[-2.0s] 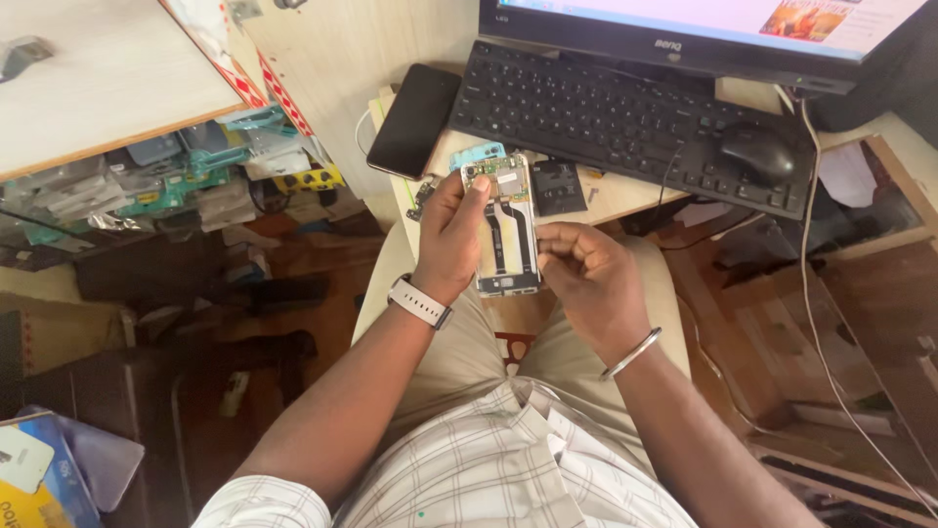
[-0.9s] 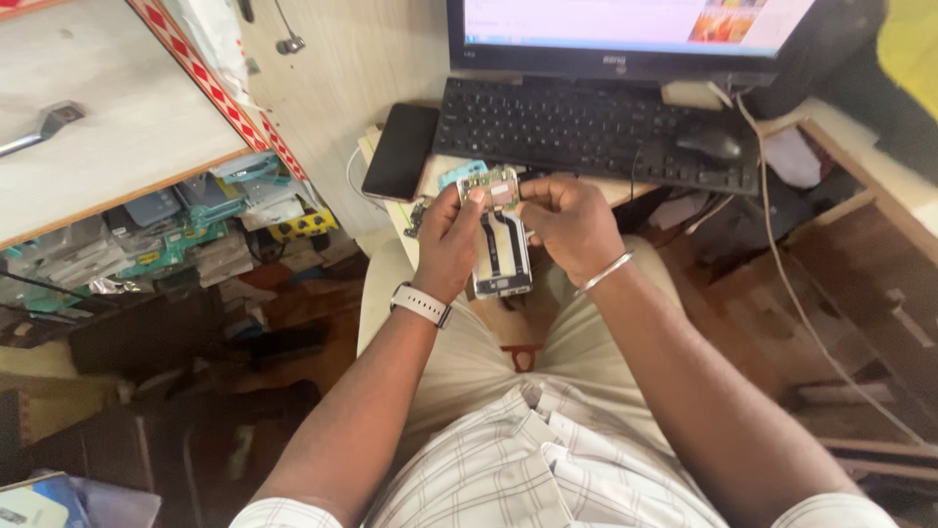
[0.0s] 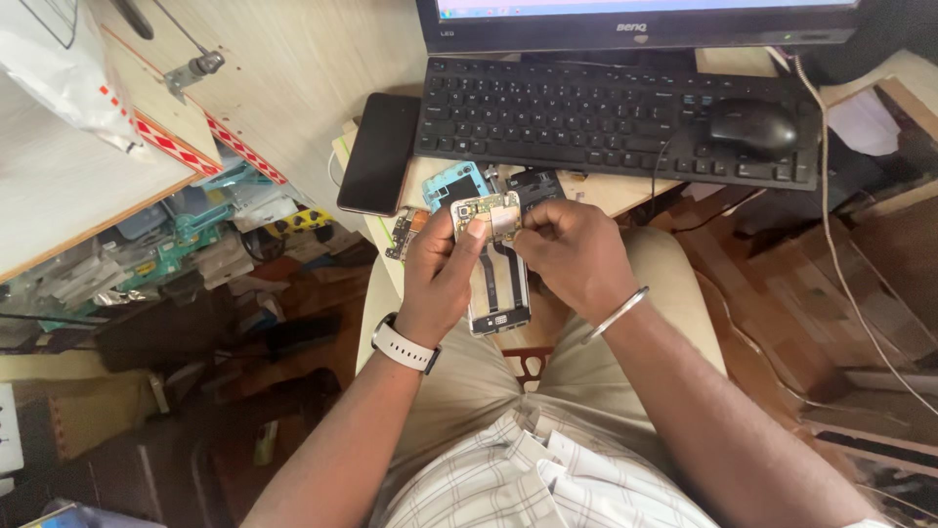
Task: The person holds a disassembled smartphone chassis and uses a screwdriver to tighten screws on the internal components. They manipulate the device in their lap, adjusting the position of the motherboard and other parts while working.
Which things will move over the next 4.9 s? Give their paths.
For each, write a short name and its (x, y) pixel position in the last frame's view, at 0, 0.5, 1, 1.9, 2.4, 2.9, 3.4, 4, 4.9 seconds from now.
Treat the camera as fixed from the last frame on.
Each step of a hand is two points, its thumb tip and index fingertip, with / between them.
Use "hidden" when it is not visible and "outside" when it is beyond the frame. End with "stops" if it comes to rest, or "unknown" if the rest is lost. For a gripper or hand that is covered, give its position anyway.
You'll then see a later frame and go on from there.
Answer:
right hand: (524, 238)/(527, 240) (511, 238)/(511, 244) (514, 244)/(508, 244) (522, 241)/(516, 238) (527, 241)/(519, 243) stops

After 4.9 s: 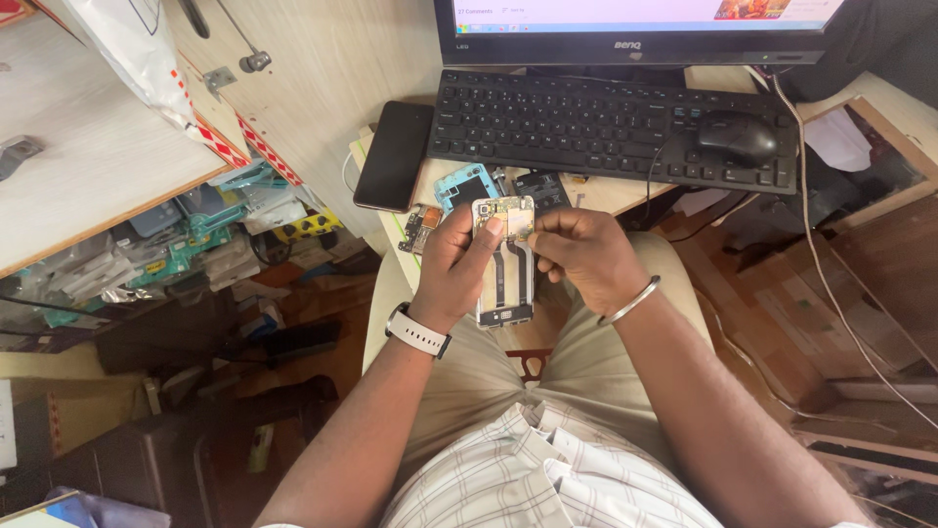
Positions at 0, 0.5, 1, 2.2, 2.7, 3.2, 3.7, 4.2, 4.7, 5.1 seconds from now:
right hand: (534, 237)/(528, 240) (536, 241)/(530, 243) (533, 236)/(525, 239) (531, 236)/(523, 242) (532, 239)/(523, 240) (532, 241)/(524, 241) (532, 241)/(525, 242) (532, 238)/(524, 240) (525, 240)/(518, 238) (513, 237)/(521, 242)

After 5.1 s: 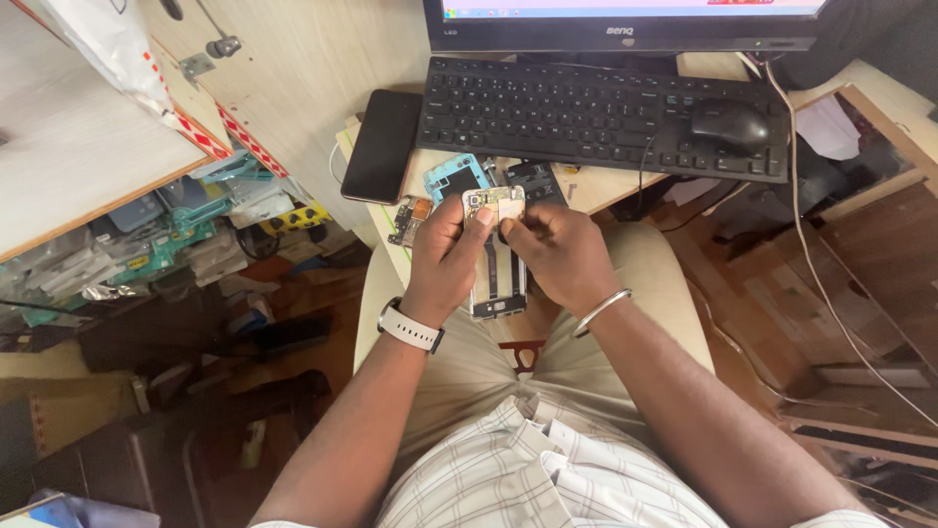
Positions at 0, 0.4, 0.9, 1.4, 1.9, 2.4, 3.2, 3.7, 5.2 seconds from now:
left hand: (486, 214)/(499, 212) (490, 216)/(500, 214) (489, 229)/(497, 207) (481, 217)/(497, 207) (481, 216)/(495, 209) (486, 228)/(498, 208) (491, 232)/(495, 216) (486, 227)/(496, 206) (476, 220)/(473, 175)
right hand: (507, 229)/(515, 234) (510, 229)/(510, 231) (510, 223)/(511, 234) (508, 223)/(507, 231) (506, 220)/(511, 235) (508, 224)/(530, 245) (507, 225)/(518, 248) (505, 227)/(512, 233) (542, 311)/(541, 307)

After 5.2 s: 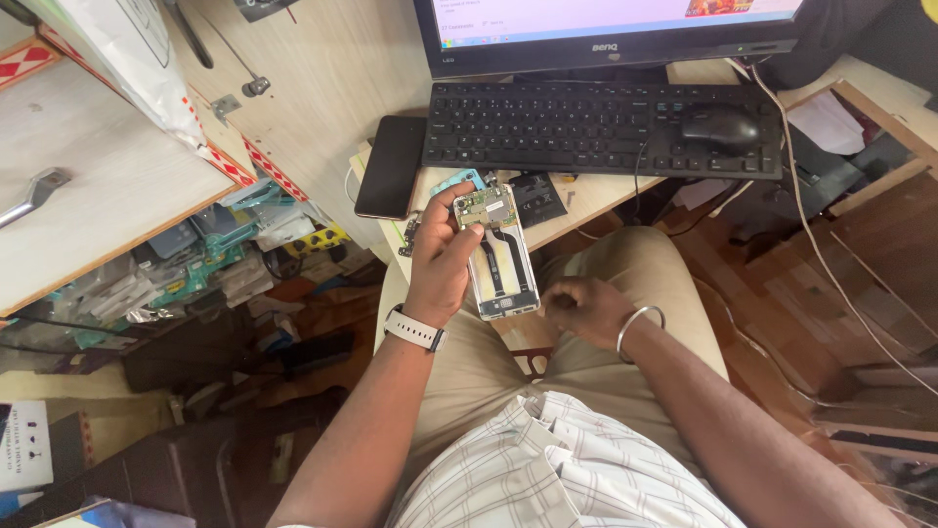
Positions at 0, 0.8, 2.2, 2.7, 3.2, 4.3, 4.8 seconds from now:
open smartphone chassis: (497, 252) (497, 254) (478, 210) (439, 236) (442, 248) (445, 250) (496, 347)
small black metal bracket: hidden hidden hidden (489, 235) (489, 235) hidden (488, 305)
left hand: (477, 228)/(473, 186) (479, 233)/(478, 188) (466, 216)/(440, 168) (426, 234)/(405, 183) (426, 246)/(409, 196) (428, 247)/(410, 195) (491, 338)/(476, 270)
right hand: (548, 315)/(548, 311) (551, 314)/(549, 310) (521, 346)/(527, 333) (528, 333)/(529, 329) (538, 276)/(551, 272) (503, 228)/(517, 226) (516, 318)/(513, 305)

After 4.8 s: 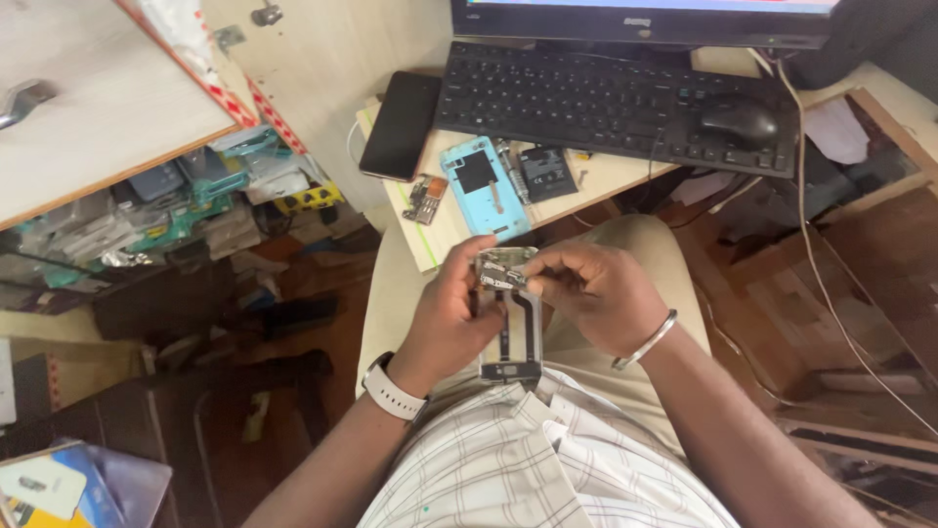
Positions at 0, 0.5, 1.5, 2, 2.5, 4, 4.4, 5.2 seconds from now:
open smartphone chassis: (510, 318) (512, 331) (512, 336) (519, 306) (525, 282) (441, 277) (449, 263) (452, 257)
small black metal bracket: (503, 276) (507, 272) (510, 276) (512, 243) (508, 220) (439, 211) (443, 201) (447, 195)
silver precision screwdriver: (513, 173) (513, 173) (513, 173) (513, 173) (513, 173) (513, 173) (512, 166) (544, 151)
left hand: (505, 308)/(496, 238) (510, 314)/(507, 260) (498, 284)/(508, 270) (496, 257)/(514, 239) (478, 239)/(499, 213) (428, 225)/(427, 206) (439, 212)/(436, 193) (439, 208)/(437, 188)
right hand: (533, 290)/(530, 277) (535, 272)/(533, 260) (533, 269)/(530, 272) (535, 243)/(530, 250) (522, 266)/(517, 256) (531, 268)/(544, 259) (512, 187)/(521, 180) (534, 146)/(545, 151)

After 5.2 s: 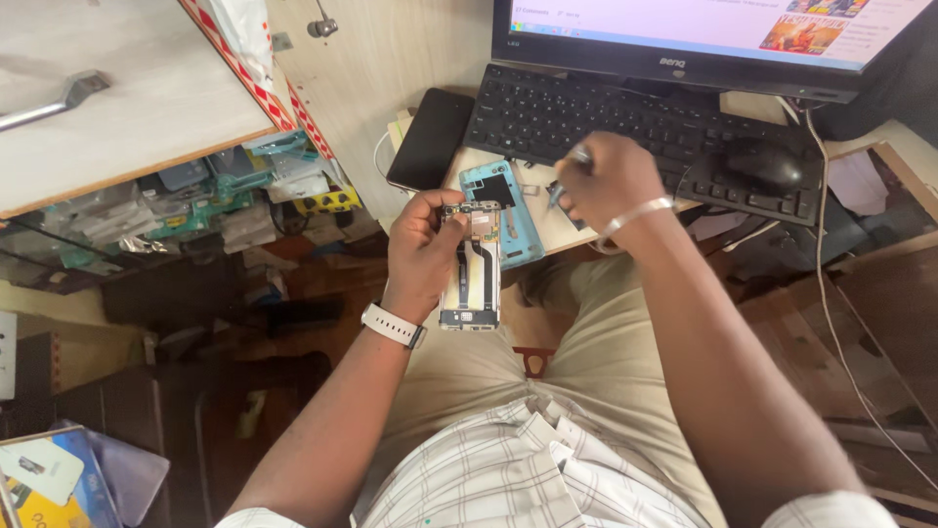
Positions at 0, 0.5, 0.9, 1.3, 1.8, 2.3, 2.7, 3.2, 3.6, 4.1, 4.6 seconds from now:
open smartphone chassis: (471, 267) (471, 267) (475, 280) (480, 289) stops
small black metal bracket: (471, 207) (471, 209) hidden hidden hidden hidden (494, 233) (492, 235) stops
silver precision screwdriver: (569, 173) (554, 227) (573, 229) (554, 247) (553, 248) (554, 248) (556, 239) (535, 236) (528, 233) (507, 236) (514, 231)
left hand: (463, 218)/(463, 199) (465, 219)/(464, 199) (475, 232)/(487, 228) (504, 257)/(505, 236) (504, 258)/(505, 250) (504, 255)/(506, 246) (492, 251)/(496, 226) (497, 253)/(498, 228) (495, 252)/(496, 229) (482, 240)/(494, 225) (478, 239)/(492, 227)
right hand: (561, 167)/(571, 173) (554, 231)/(555, 219) (584, 231)/(590, 218) (569, 251)/(575, 237) (564, 251)/(569, 239) (563, 253)/(569, 239) (560, 249)/(567, 232) (539, 242)/(546, 227) (516, 233)/(532, 202) (515, 243)/(519, 213) (503, 244)/(518, 201)

